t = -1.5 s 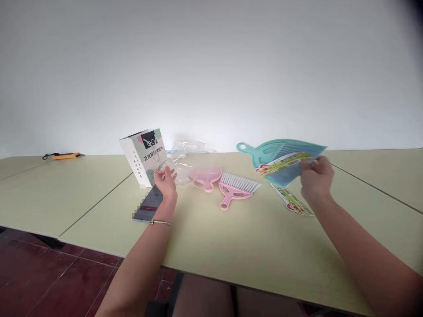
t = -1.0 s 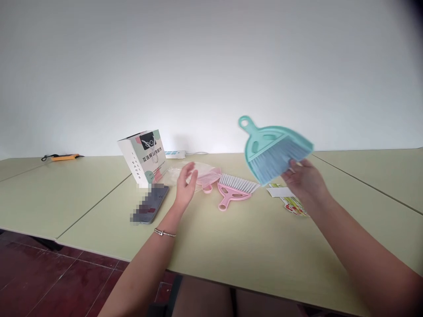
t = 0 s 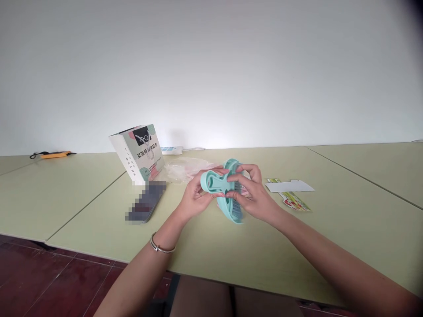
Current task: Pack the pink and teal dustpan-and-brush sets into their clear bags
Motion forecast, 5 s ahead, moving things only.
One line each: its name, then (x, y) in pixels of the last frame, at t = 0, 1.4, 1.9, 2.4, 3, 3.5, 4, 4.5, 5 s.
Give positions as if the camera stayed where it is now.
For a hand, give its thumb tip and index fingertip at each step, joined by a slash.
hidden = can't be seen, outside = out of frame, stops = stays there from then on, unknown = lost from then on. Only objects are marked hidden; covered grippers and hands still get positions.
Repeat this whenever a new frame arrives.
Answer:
teal dustpan: (228, 194) (197, 183) (209, 207) (210, 207) (212, 205) (213, 208) (213, 208) (214, 210) (218, 208)
teal hand brush: (229, 189) (247, 183) (246, 182) (259, 168) (269, 170) (242, 188) (216, 203) (215, 206) (217, 203)
left hand: (228, 197)/(226, 178) (172, 163)/(175, 157) (197, 173)/(204, 166) (198, 173)/(200, 166) (201, 175)/(201, 167) (203, 177)/(203, 169) (208, 178)/(210, 170) (216, 191)/(213, 173) (215, 186)/(214, 176)
right hand: (226, 191)/(225, 186) (247, 189)/(234, 187) (248, 188)/(235, 187) (261, 173)/(253, 166) (258, 171)/(267, 168) (246, 190)/(252, 183) (221, 199)/(222, 190) (217, 206)/(213, 196) (227, 189)/(224, 186)

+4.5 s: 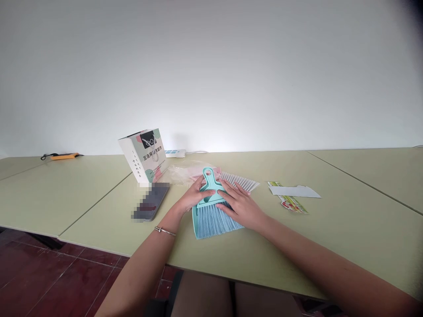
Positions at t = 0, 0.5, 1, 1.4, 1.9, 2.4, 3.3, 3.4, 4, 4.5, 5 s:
teal dustpan: (215, 210) (219, 208) (218, 210) (216, 210) (216, 206) (208, 198) (213, 192) (214, 192) (246, 170) (257, 174) (245, 183)
teal hand brush: (216, 206) (218, 203) (216, 205) (215, 206) (215, 201) (208, 195) (211, 188) (212, 188) (244, 168) (256, 172) (244, 181)
green and yellow label card: (295, 191) (295, 191) (295, 191) (295, 191) (282, 176) (221, 198) (216, 193) (217, 193) (238, 172) (264, 171) (250, 175)
clear plastic bag: (188, 171) (188, 171) (188, 171) (188, 171) (188, 171) (188, 171) (188, 171) (188, 171) (188, 171) (194, 169) (198, 177)
left hand: (217, 191)/(215, 175) (216, 187)/(215, 177) (214, 189)/(212, 180) (214, 189)/(212, 180) (211, 185)/(207, 180) (202, 181)/(198, 180) (215, 193)/(212, 179) (216, 192)/(212, 178) (198, 173)/(199, 172) (203, 188)/(202, 184) (209, 186)/(203, 196)
right hand: (218, 206)/(214, 197) (227, 190)/(225, 187) (226, 192)/(220, 189) unknown

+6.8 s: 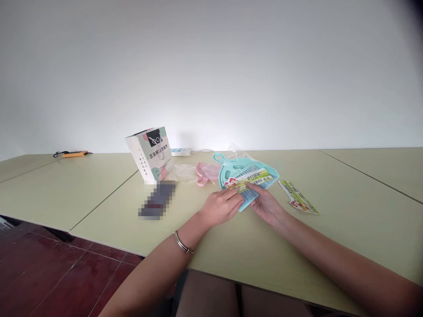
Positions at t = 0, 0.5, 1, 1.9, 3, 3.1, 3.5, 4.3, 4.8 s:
teal dustpan: (246, 177) (245, 176) (238, 179) (237, 185) (234, 181) (237, 180) (232, 180) stops
teal hand brush: (243, 175) (243, 174) (237, 178) (236, 184) (235, 180) (237, 179) (233, 179) stops
green and yellow label card: (249, 180) (247, 182) (244, 185) (240, 192) (237, 188) (239, 186) (231, 186) (232, 188) (235, 180)
clear plastic bag: (239, 169) (240, 167) (237, 169) (233, 175) stops
left hand: (241, 202)/(242, 205) (241, 191)/(230, 179) (232, 197)/(228, 179) (230, 196)/(230, 185) (221, 179)/(221, 175) (224, 185)/(222, 176) (222, 185)/(216, 177) (219, 185)/(212, 177) (218, 184)/(212, 177)
right hand: (245, 183)/(247, 177) (245, 183)/(247, 173) (254, 177)/(254, 181) (253, 179)/(258, 170) (249, 184)/(249, 173) (250, 182)/(250, 172) (239, 197)/(251, 169) (236, 198)/(246, 172) (241, 188)/(245, 174)

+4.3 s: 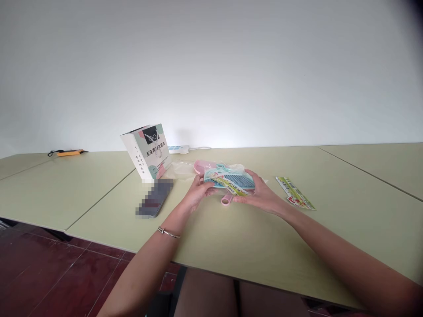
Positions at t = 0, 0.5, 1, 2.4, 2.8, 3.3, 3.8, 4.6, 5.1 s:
teal dustpan: (229, 180) (230, 178) (235, 171) (232, 182) (235, 183) (235, 180) (240, 183) stops
teal hand brush: (230, 179) (230, 178) (235, 170) (232, 180) (235, 181) (235, 177) (239, 180) (239, 183) (240, 183)
green and yellow label card: (230, 186) (232, 178) (228, 173) (231, 185) (232, 189) (234, 189) (236, 197) (237, 199) (239, 201)
clear plastic bag: (228, 177) (230, 176) (235, 170) (233, 184) (236, 185) (236, 182) (240, 185) (239, 188) (240, 188)
left hand: (217, 182)/(210, 175) (216, 182)/(209, 175) (219, 178)/(212, 172) (215, 185)/(220, 188) (217, 184)/(215, 193) (220, 189)/(207, 177) (225, 195)/(225, 180) (229, 197)/(225, 176) (227, 195)/(221, 176)
right hand: (234, 195)/(244, 169) (238, 185)/(243, 171) (251, 173)/(254, 161) (256, 189)/(249, 190) (258, 185)/(252, 184) (257, 188)/(267, 175) (258, 189)/(259, 170) (245, 202)/(248, 179) (250, 203)/(249, 178)

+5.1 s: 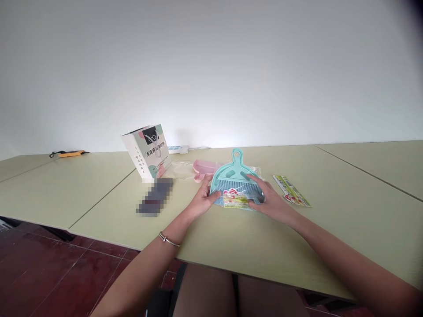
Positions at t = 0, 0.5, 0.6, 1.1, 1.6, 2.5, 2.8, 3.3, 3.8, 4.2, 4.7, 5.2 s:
teal dustpan: (237, 183) (235, 186) (235, 188) (236, 184) (234, 189) (235, 188) (235, 189) (233, 189) stops
teal hand brush: (237, 181) (234, 183) (234, 185) (236, 181) (233, 187) (234, 186) (234, 186) (233, 186) stops
green and yellow label card: (236, 198) (232, 195) (232, 194) (234, 190) (233, 196) (241, 202) (244, 207) (261, 218) (254, 214) (233, 196) (227, 194) (234, 198)
clear plastic bag: (237, 186) (234, 189) (235, 190) (237, 189) (236, 194) (238, 196) (238, 196) (235, 195) (232, 196) (233, 200) stops
left hand: (224, 192)/(219, 175) (220, 188)/(215, 174) (221, 189)/(211, 170) (226, 196)/(226, 192) (224, 198)/(212, 170) (226, 203)/(232, 198) (226, 205)/(229, 206) (238, 214)/(246, 209) (234, 209)/(240, 203) (218, 198)/(221, 193) (224, 200)/(221, 205) (235, 233)/(236, 197)
right hand: (247, 200)/(246, 176) (245, 199)/(244, 177) (244, 197)/(245, 179) (245, 194)/(246, 178) (248, 189)/(246, 188) (247, 186)/(254, 195) (247, 186)/(252, 195) (246, 187)/(253, 196) (244, 191)/(250, 198) (244, 191)/(247, 198) (242, 195)/(248, 201) (247, 197)/(245, 190)

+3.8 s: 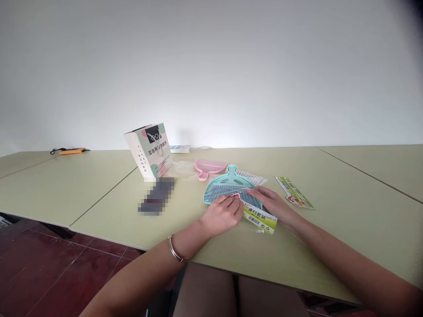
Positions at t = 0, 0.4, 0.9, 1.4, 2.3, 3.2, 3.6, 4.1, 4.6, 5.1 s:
teal dustpan: (231, 190) (232, 191) (232, 191) (235, 190) (242, 183) (238, 174) (242, 178) (317, 163) (317, 173) (318, 181)
teal hand brush: (231, 187) (232, 187) (232, 187) (233, 186) (241, 180) (237, 172) (242, 175) (317, 160) (317, 170) (317, 179)
green and yellow label card: (256, 215) (235, 196) (230, 194) (237, 198) (243, 187) (237, 177) (240, 179) (318, 163) (316, 171) (314, 178)
clear plastic bag: (235, 196) (236, 200) (236, 200) (238, 198) (243, 192) (238, 176) (242, 179) (318, 164) (319, 174) (319, 183)
pink hand brush: (253, 180) (253, 180) (253, 180) (253, 180) (253, 180) (253, 180) (253, 180) (253, 180) (242, 186) (245, 189)
left hand: (237, 209)/(243, 204) (220, 198)/(224, 193) (226, 200)/(223, 205) (238, 233)/(239, 197) (226, 202)/(225, 174) (219, 181)/(222, 176) (215, 179)/(215, 169) (215, 181)/(225, 185) (235, 210)/(241, 204) (206, 187)/(203, 183)
right hand: (247, 191)/(253, 198) (247, 191)/(250, 199) (245, 195)/(251, 202) (250, 198)/(247, 191) (261, 191)/(262, 185) (257, 183)/(253, 189) (254, 188)/(251, 181) (329, 167)/(335, 169) unknown

